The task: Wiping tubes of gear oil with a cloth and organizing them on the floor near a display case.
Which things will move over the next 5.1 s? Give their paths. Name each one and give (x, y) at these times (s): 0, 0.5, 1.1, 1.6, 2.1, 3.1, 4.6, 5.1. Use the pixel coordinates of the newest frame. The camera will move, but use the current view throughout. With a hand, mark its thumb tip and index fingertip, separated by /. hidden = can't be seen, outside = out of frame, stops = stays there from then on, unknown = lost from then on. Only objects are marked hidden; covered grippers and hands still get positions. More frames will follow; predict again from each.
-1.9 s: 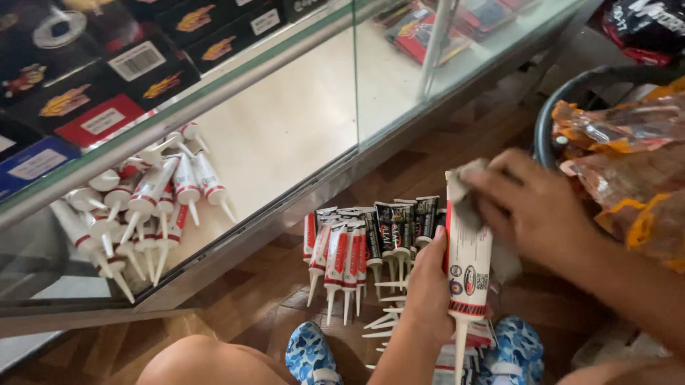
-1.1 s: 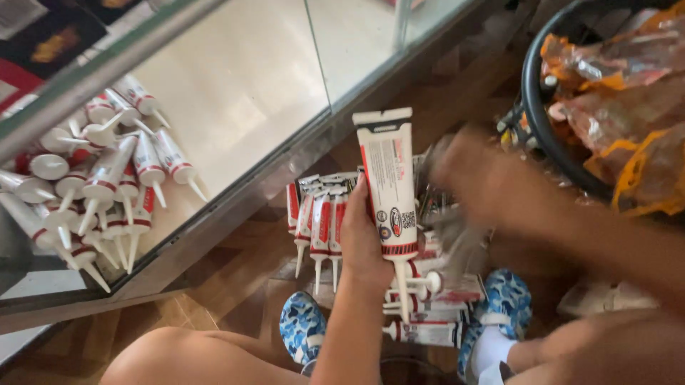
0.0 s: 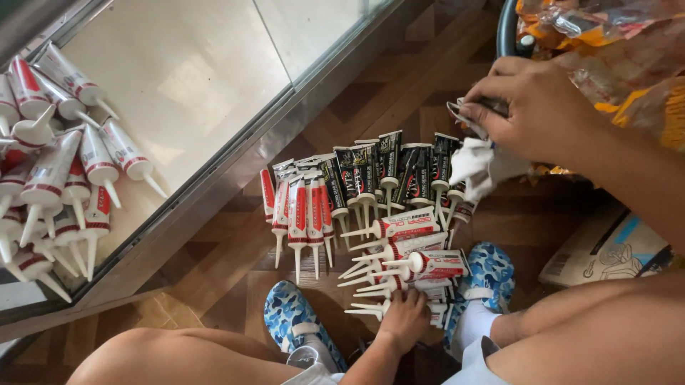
grey-white wiping cloth: (484, 158) (466, 161) (498, 181) (482, 192) (427, 159) (423, 218) (434, 244) (424, 260)
white and red gear oil tube: (125, 150) (125, 150) (125, 150) (123, 149) (158, 144) (376, 238) (360, 221) (363, 240)
left hand: (421, 315)/(419, 307) (350, 250)/(347, 245) (134, 166)/(115, 190) (177, 186)/(170, 183) (152, 154)/(153, 179) (379, 221)/(361, 244) (395, 243)/(385, 251) (386, 244)/(372, 256)
right hand: (468, 112)/(473, 107) (453, 132)/(455, 122) (504, 176)/(481, 148) (489, 186)/(464, 153) (445, 146)/(414, 107) (439, 245)/(372, 209) (418, 242)/(375, 196) (412, 264)/(396, 263)

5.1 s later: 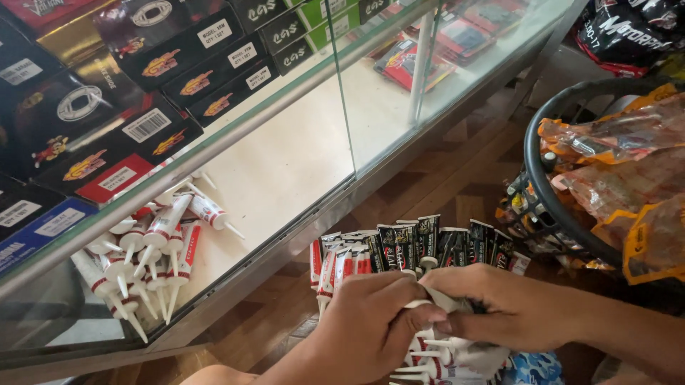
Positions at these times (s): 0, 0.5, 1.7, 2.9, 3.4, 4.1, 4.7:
grey-white wiping cloth: (460, 326) (462, 327) (448, 281) (452, 310) (450, 294) (472, 211) (483, 189)
white and red gear oil tube: (430, 305) (436, 311) (432, 286) (430, 283) (435, 296) (422, 251) (465, 344)
left hand: (433, 310)/(422, 318) (441, 323)/(432, 323) (432, 307)/(395, 267) (423, 294)/(387, 300) (439, 316)/(408, 278) (403, 275)/(376, 239) (421, 356)/(427, 338)
right hand: (450, 328)/(436, 327) (438, 334)/(464, 320) (440, 320)/(442, 277) (474, 302)/(452, 261) (442, 344)/(425, 252) (489, 241)/(487, 197) (511, 205)/(506, 167)

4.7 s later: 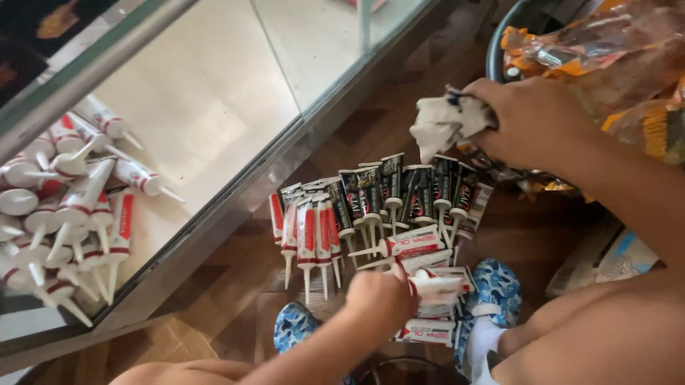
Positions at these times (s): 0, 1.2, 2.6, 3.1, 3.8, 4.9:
grey-white wiping cloth: (447, 121) (444, 168) (450, 177) (378, 172) (410, 218) (443, 265)
white and red gear oil tube: (437, 284) (430, 306) hidden hidden hidden hidden
white and red gear oil tube: (137, 175) (137, 175) (92, 169) (309, 188) (373, 220) (401, 223)
left hand: (394, 301)/(399, 284) (406, 307)/(396, 299) (140, 178)/(130, 186) (226, 158)/(242, 157) (357, 258)/(349, 190) (373, 217)/(366, 212)
right hand: (478, 135)/(472, 92) (486, 163)/(453, 145) (498, 168)/(460, 156) (418, 193)/(385, 147) (404, 199)/(415, 195) (439, 265)/(434, 248)

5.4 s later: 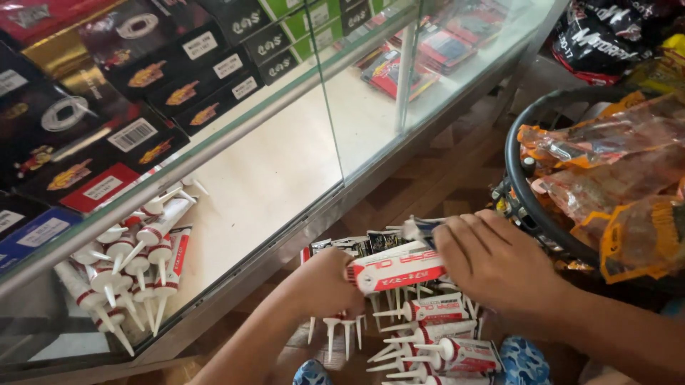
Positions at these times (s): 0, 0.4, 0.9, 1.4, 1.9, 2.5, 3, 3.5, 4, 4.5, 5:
grey-white wiping cloth: (423, 230) (434, 275) (447, 329) hidden hidden hidden hidden (532, 240) (477, 245) (470, 249) (494, 243)
white and red gear oil tube: (401, 267) (405, 268) (411, 271) (416, 274) (475, 280) (461, 282) (419, 272) (393, 254) (449, 347) (467, 373) hidden
left hand: (354, 311)/(358, 297) (358, 298)/(353, 287) (427, 300)/(420, 297) (371, 306)/(369, 302) (412, 321)/(408, 325) (396, 323)/(392, 310) (366, 291)/(371, 272) (332, 260)/(331, 219) (419, 357)/(419, 334) (445, 382)/(442, 369) (290, 246)/(285, 248)
right hand: (455, 256)/(442, 222) (440, 243)/(442, 218) (438, 358)/(449, 343) (462, 258)/(448, 220) (436, 287)/(429, 271) (450, 279)/(443, 263) (461, 267)/(463, 253) (511, 208)/(510, 210) (474, 236)/(490, 230) (468, 241)/(485, 237) (482, 255)/(488, 228)

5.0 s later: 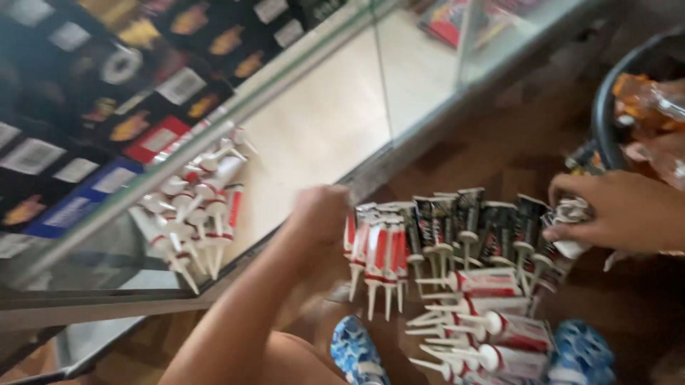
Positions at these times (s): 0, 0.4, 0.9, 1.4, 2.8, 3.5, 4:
grey-white wiping cloth: (570, 225) (538, 213) (536, 203) (482, 227) (492, 250) (488, 307) (538, 195)
white and red gear oil tube: (219, 175) (219, 175) (310, 191) (458, 216) (505, 304) (481, 229) (490, 199)
left hand: (339, 212)/(334, 213) (224, 209)/(216, 202) (228, 189)/(231, 196) (403, 224)/(405, 219) (489, 359)/(487, 330) (467, 317)/(472, 262) (464, 299)/(466, 244)
right hand: (554, 237)/(565, 207) (558, 213)/(539, 198) (547, 205)/(549, 186) (497, 252)/(486, 212) (526, 269)/(498, 237) (498, 285)/(484, 267) (543, 213)/(553, 204)

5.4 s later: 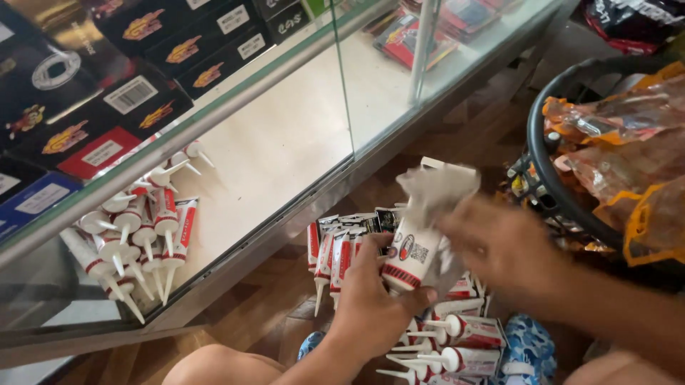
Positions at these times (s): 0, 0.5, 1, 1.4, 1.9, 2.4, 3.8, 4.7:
grey-white wiping cloth: (439, 203) (484, 239) (473, 262) (438, 274) (444, 251) (545, 196) (493, 218) (517, 231)
white and red gear oil tube: (428, 227) (442, 269) (443, 285) (473, 264) (474, 236) (473, 267) (444, 292) (444, 292)
left hand: (431, 294)/(393, 240) (431, 317)/(420, 275) (416, 330)/(422, 278) (440, 332)/(433, 289) (436, 314)/(429, 272) (426, 324)/(424, 268) (368, 249)/(368, 240) (195, 178)/(178, 170)
right hand: (451, 248)/(429, 221) (517, 211)/(493, 196) (480, 253)/(482, 237) (437, 297)/(428, 255) (424, 280)/(414, 247) (508, 151)/(512, 167) (493, 234)/(483, 204) (519, 232)/(497, 211)

